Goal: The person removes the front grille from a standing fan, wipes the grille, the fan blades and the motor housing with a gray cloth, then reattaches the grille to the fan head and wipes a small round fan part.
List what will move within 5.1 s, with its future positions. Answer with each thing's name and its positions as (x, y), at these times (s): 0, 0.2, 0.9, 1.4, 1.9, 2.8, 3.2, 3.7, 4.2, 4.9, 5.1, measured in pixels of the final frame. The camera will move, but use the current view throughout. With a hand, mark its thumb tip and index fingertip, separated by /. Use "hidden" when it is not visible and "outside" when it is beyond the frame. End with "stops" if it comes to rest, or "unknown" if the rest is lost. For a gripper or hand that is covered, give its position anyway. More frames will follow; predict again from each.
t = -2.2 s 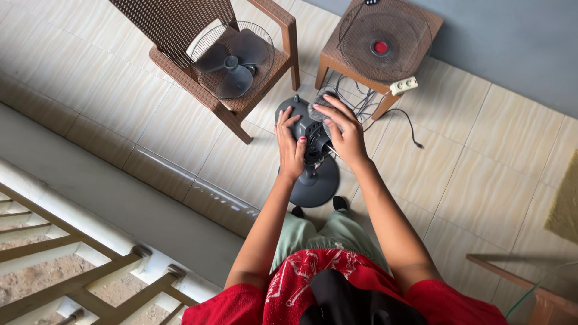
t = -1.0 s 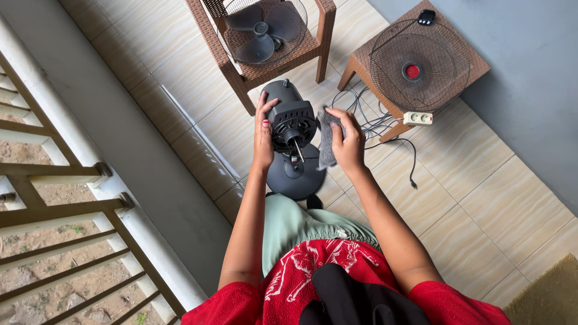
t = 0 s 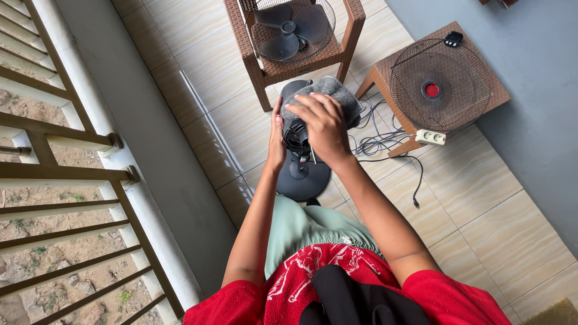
gray cloth: (330, 97) (330, 114) (339, 111) (328, 100) (335, 153) (342, 140) (270, 130) (296, 133) (294, 127) (296, 111) (292, 122)
left hand: (276, 114)/(280, 96) (277, 114)/(282, 96) (278, 114)/(282, 95) (274, 113)/(281, 95) (270, 113)/(276, 96) (282, 125)/(279, 105) (272, 141)/(244, 121) (297, 139)/(285, 115) (298, 137)/(289, 113) (304, 115)/(299, 95) (296, 133)/(290, 113)
right hand: (307, 115)/(291, 106) (339, 117)/(323, 102) (345, 126)/(328, 114) (318, 120)/(303, 107) (342, 135)/(335, 122) (347, 117)/(351, 107) (319, 117)/(304, 109) (319, 107)/(311, 97) stops

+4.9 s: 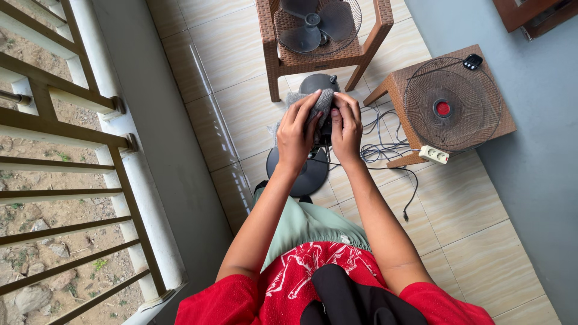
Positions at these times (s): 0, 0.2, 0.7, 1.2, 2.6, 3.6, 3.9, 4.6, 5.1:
gray cloth: (312, 107) (304, 117) (302, 145) (299, 135) (309, 153) (369, 133) (336, 129) (336, 147) (335, 173)
left hand: (318, 113)/(317, 91) (306, 129)/(305, 108) (303, 145)/(296, 136) (298, 134)/(288, 116) (312, 160)/(318, 145) (291, 118)/(290, 99) (296, 128)/(298, 106) stops
right hand: (336, 107)/(332, 95) (334, 107)/(328, 96) (340, 104)/(333, 92) (337, 103)/(330, 91) (338, 101)/(327, 90) (376, 130)/(372, 104) (332, 138)/(321, 122) (350, 137)/(346, 125) (345, 154)/(332, 144)

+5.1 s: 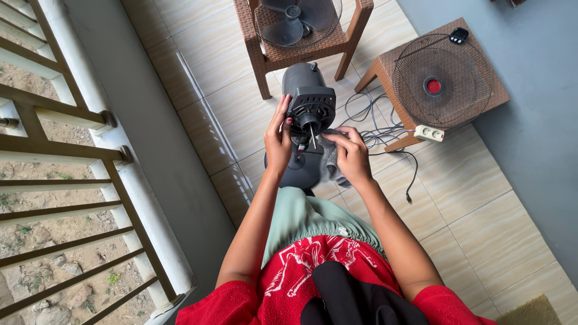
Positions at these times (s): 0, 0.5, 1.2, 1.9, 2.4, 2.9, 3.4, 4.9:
gray cloth: (331, 161) (321, 165) (327, 184) (318, 187) (312, 145) (333, 181) (328, 121) (340, 104)
right hand: (340, 141)/(325, 133) (330, 146)/(312, 137) (338, 160)/(322, 155) (330, 159)/(327, 153) (311, 144)/(306, 128) (348, 152)/(331, 150) (335, 105)/(345, 83) (316, 104)/(308, 88)

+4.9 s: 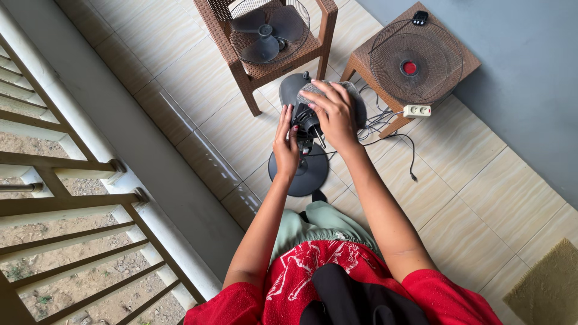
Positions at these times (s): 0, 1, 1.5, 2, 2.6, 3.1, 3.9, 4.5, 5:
gray cloth: (336, 99) (335, 171) (365, 168) (407, 149) (423, 122) (453, 97) (448, 83) (446, 85) (490, 54)
wire fan grille with red center cap: (408, 68) (408, 68) (408, 68) (408, 68) (408, 68) (408, 68) (407, 66) (408, 60) (430, 42)
left hand: (294, 126)/(291, 104) (288, 125)/(280, 101) (328, 172)/(333, 165) (403, 142)/(403, 133) (414, 113)/(412, 107) (401, 68)/(399, 62) (374, 63)/(362, 40) (372, 32)/(366, 26) (365, 42)/(355, 37)
right hand: (314, 105)/(305, 92) (331, 143)/(331, 129) (378, 148)/(376, 144) (424, 128)/(417, 125) (422, 111)/(420, 106) (458, 77)/(464, 85) (443, 64)/(461, 71) (450, 69)/(463, 66) (494, 43)/(513, 30)

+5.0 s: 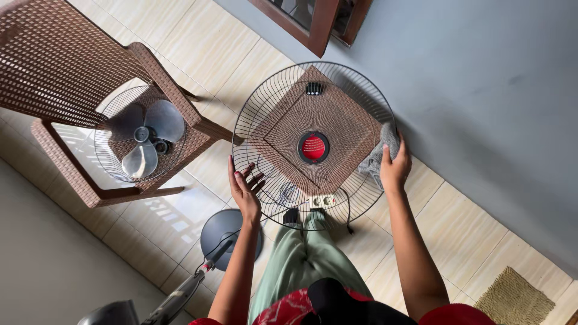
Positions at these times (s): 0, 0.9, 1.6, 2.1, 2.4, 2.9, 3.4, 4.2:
gray cloth: (381, 152) (377, 138) (385, 139) (367, 157) (381, 152) (353, 153) (342, 178) (298, 175)
wire fan grille with red center cap: (313, 147) (324, 135) (328, 132) (322, 129) (326, 130) (336, 142) (335, 133) (344, 135)
left hand: (235, 171)/(229, 156) (215, 183)/(206, 159) (207, 191)/(195, 161) (201, 194)/(189, 164) (202, 196)/(189, 165) (217, 193)/(208, 162) (216, 186)/(208, 157) (226, 192)/(217, 163)
right hand: (384, 140)/(400, 124) (339, 122)/(337, 105) (351, 116)/(352, 99) (345, 139)/(345, 122) (348, 130)/(350, 110) (336, 143)/(329, 126) (301, 175)/(289, 167) (278, 169)/(259, 155)

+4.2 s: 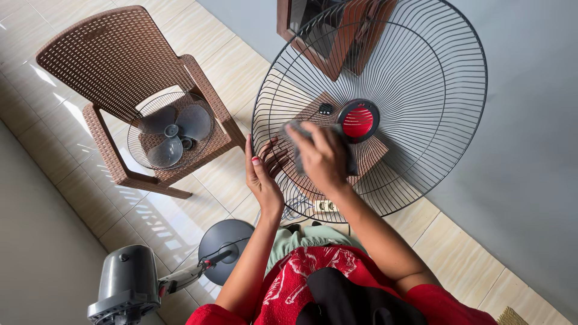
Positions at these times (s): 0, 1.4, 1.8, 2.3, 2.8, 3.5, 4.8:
gray cloth: (318, 147) (353, 149) (359, 139) (368, 140) (358, 155) (338, 163) (359, 82)
wire fan grille with red center cap: (358, 121) (341, 114) (354, 117) (354, 121) (352, 121) (352, 122) (385, 136)
left hand: (253, 158)/(248, 137) (235, 162)/(226, 139) (245, 162)/(237, 138) (249, 161)/(243, 137) (249, 162)/(243, 137) (254, 164)/(249, 140) (285, 163)/(285, 141)
right hand: (301, 142)/(289, 125) (342, 137)/(343, 127) (346, 119)/(352, 112) (367, 124)/(373, 116) (359, 139)/(362, 131) (340, 151)/(344, 143) (357, 92)/(360, 68)

